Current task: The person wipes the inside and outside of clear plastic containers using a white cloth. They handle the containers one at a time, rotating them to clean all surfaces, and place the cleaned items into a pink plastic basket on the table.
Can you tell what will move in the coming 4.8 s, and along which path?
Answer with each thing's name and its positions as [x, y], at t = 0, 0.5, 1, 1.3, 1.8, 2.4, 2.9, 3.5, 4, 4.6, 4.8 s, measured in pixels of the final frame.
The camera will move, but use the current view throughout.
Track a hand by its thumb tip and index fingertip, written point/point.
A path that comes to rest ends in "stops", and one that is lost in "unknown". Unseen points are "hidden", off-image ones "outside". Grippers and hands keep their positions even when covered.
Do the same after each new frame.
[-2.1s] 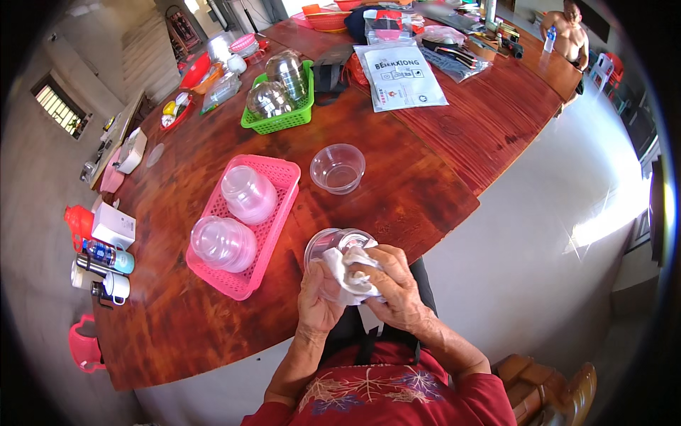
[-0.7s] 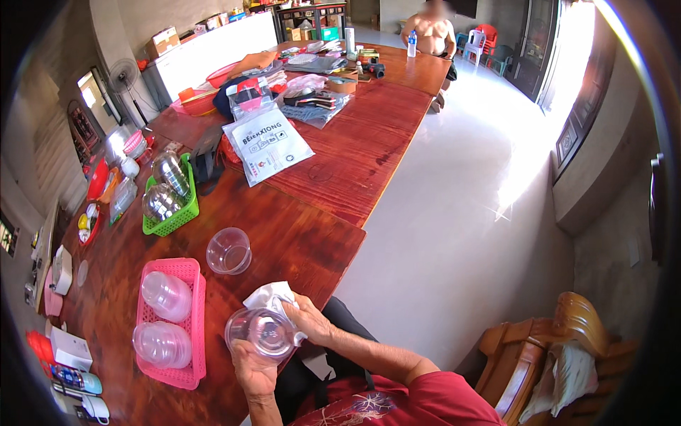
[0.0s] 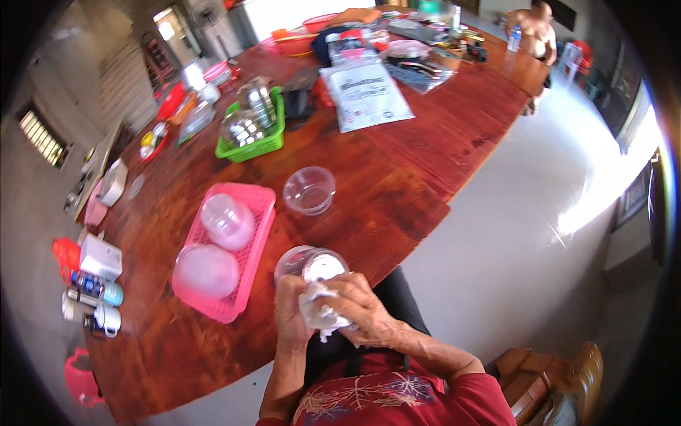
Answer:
white cloth: [319, 309] [342, 290] [306, 322] [356, 280] [370, 266] [369, 259] [353, 249] [344, 261] stops
clear plastic container: [311, 273] [305, 276] [299, 268] [312, 279] [324, 269] [338, 276] [260, 265] [212, 207] [222, 214] stops
left hand: [296, 287]/[305, 291] [287, 284]/[302, 281] [272, 283]/[285, 275] [278, 284]/[286, 271] [310, 294]/[283, 262] [353, 301]/[306, 261] [285, 290]/[227, 256] [223, 219]/[192, 187] [230, 218]/[204, 193] [253, 210]/[240, 197] [316, 220]/[310, 198]
right hand: [331, 320]/[317, 296] [352, 304]/[339, 279] [324, 325]/[310, 314] [358, 276]/[354, 259] [354, 277]/[357, 251] [363, 266]/[360, 248] [347, 254]/[345, 239] [344, 267]/[340, 248] [344, 266]/[342, 249] [338, 266]/[340, 251] [338, 264]/[341, 248]

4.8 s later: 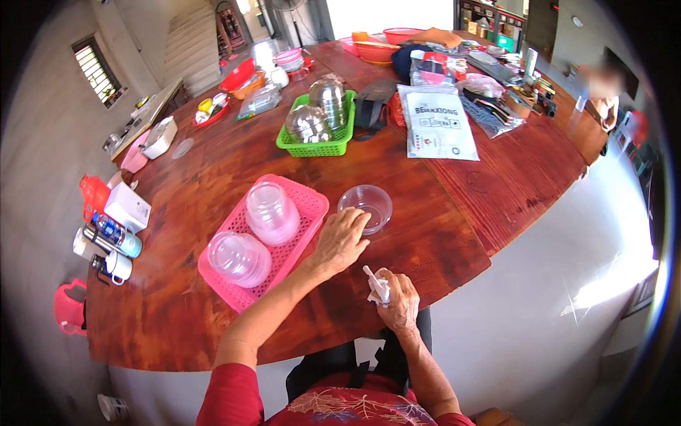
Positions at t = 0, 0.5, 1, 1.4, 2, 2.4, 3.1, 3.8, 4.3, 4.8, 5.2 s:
white cloth: [378, 289] [382, 284] [365, 283] [364, 277] [362, 279] [352, 314] [352, 324] [343, 319] [355, 315] [345, 307] [361, 303]
clear plastic container: [365, 209] [374, 222] [361, 277] [364, 285] [364, 291] [355, 314] [347, 326] [341, 323] [349, 298] [346, 290] [352, 290]
left hand: [365, 239]/[366, 217] [369, 237]/[375, 234] [361, 299]/[369, 285] [374, 307]/[376, 290] [373, 315]/[376, 303] [362, 327]/[367, 311] [359, 338]/[367, 328] [370, 339]/[365, 315] [363, 321]/[357, 289] [336, 297]/[351, 280] [344, 319]/[351, 282]
right hand: [374, 289]/[382, 275] [380, 289]/[388, 271] [364, 293]/[369, 271] [368, 264]/[371, 250] [364, 279]/[364, 261] [355, 307]/[351, 281] [353, 327]/[342, 301] [345, 326]/[338, 300] [353, 313]/[359, 288] [357, 307]/[359, 280] [364, 310]/[371, 291]

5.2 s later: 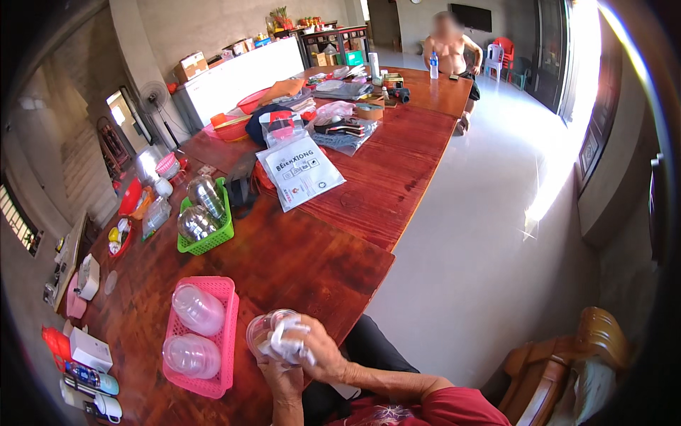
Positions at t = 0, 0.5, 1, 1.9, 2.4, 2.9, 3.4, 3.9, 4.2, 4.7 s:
white cloth: [286, 343] [279, 332] [300, 334] [312, 338] [291, 355] [293, 324] [305, 327] [312, 321] [284, 358] [310, 322]
clear plastic container: [271, 335] [283, 347] [305, 360] [319, 362] [302, 365] [308, 355] [309, 361] [308, 354] [291, 365] [303, 354]
left hand: [279, 360]/[272, 331] [310, 358]/[297, 338] [324, 376]/[316, 366] [335, 386]/[328, 373] [330, 374]/[313, 350] [328, 368]/[318, 361] [332, 385]/[320, 385] [319, 394]/[312, 362] [323, 371]/[307, 348] [330, 379]/[314, 374]
right hand: [294, 347]/[287, 330] [287, 352]/[276, 329] [297, 338]/[286, 325] [310, 346]/[296, 338] [299, 362]/[284, 350] [299, 338]/[287, 318] [304, 335]/[289, 322] [315, 331]/[302, 321] [294, 365]/[279, 348] [309, 320]/[299, 310]

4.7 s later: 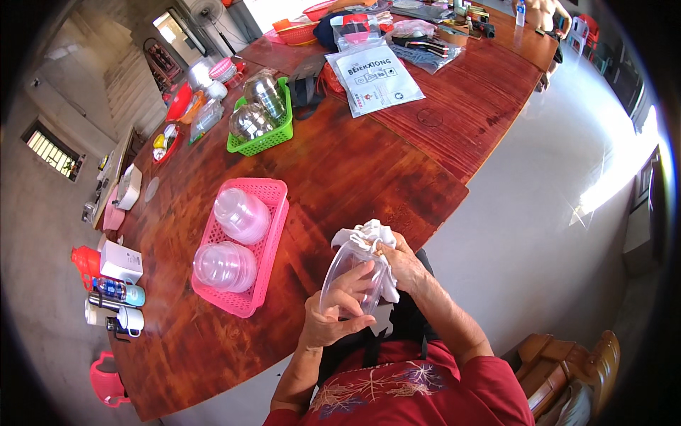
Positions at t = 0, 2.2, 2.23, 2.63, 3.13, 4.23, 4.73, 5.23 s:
white cloth: [368, 245] [387, 227] [382, 231] [332, 286] [348, 254] [334, 285] [340, 262] [329, 278]
clear plastic container: [353, 282] [354, 250] [351, 251] [328, 256] [334, 275] [342, 282] [337, 274] [335, 273]
left hand: [376, 319]/[361, 309] [328, 269]/[310, 243] [329, 270]/[309, 243] [306, 263]/[310, 243] [305, 273]/[330, 245] [312, 276]/[333, 247] [297, 270]/[329, 250] [289, 264]/[335, 250]
right hand: [368, 243]/[358, 230] [388, 233]/[384, 215] [386, 236]/[384, 215] [348, 300]/[337, 276] [353, 282]/[339, 261] [343, 302]/[339, 288] [334, 289]/[332, 261] [344, 308]/[329, 299]

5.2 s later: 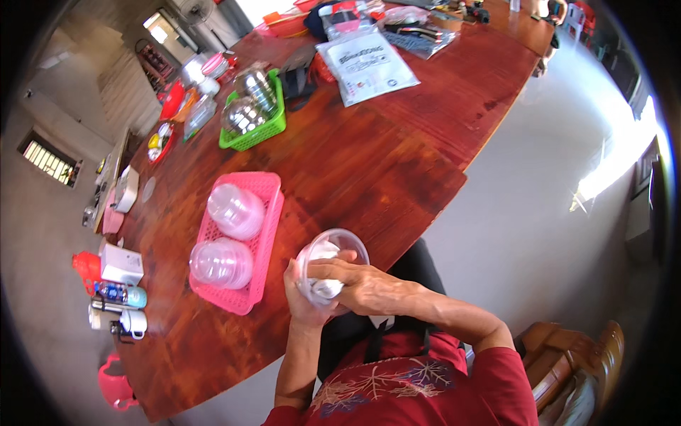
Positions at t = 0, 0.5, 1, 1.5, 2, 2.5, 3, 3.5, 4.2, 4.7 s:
white cloth: [325, 272] [331, 283] [335, 272] [329, 259] [329, 261] [340, 288] [341, 277] [349, 298] [361, 293] [356, 295]
clear plastic container: [331, 266] [338, 276] [342, 274] [338, 267] [338, 267] [344, 281] [344, 280] [346, 273] [343, 282] [340, 270]
left hand: [283, 259]/[329, 242] [311, 266]/[335, 243] [322, 276]/[330, 242] [321, 280]/[324, 241] [325, 286]/[319, 240] [318, 286]/[333, 244] [330, 281]/[337, 246] [324, 272]/[335, 239] [324, 284]/[327, 244] [339, 311]/[312, 243]
right hand: [342, 302]/[325, 294] [347, 305]/[330, 291] [343, 291]/[338, 280] [338, 282]/[333, 264] [339, 281]/[329, 263] [350, 316]/[336, 306] [346, 298]/[337, 284] [345, 318]/[333, 295] [356, 312]/[343, 300] [348, 315]/[332, 297]

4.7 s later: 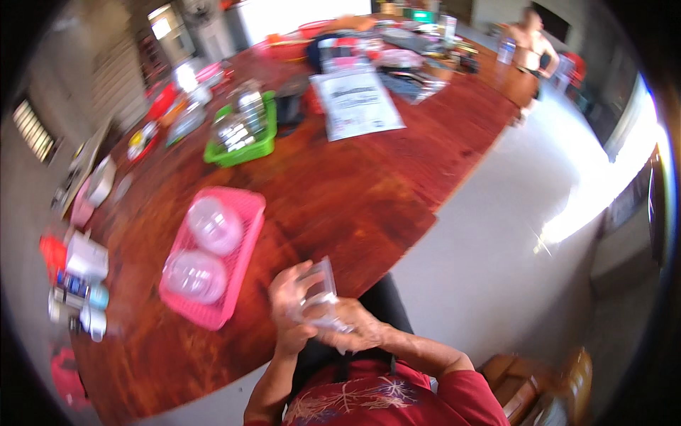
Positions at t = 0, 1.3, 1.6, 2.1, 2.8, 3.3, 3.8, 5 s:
white cloth: [328, 317] [334, 311] [323, 312] [317, 278] [314, 272] [313, 278] [304, 306] [304, 275]
clear plastic container: [314, 294] [319, 293] [303, 289] [311, 300] [312, 289] [299, 289] [303, 293] [310, 307]
left hand: [313, 331]/[288, 267] [288, 285]/[303, 259] [302, 304]/[282, 256] [273, 283]/[307, 267] [271, 283]/[298, 261] [260, 290]/[289, 263] [264, 295]/[296, 266] [281, 283]/[303, 264]
right hand: [319, 336]/[304, 319] [320, 329]/[313, 312] [313, 328]/[301, 307] [319, 306]/[304, 290] [319, 274]/[317, 258] [317, 286]/[313, 265] [318, 330]/[289, 313] [308, 298]/[296, 266]

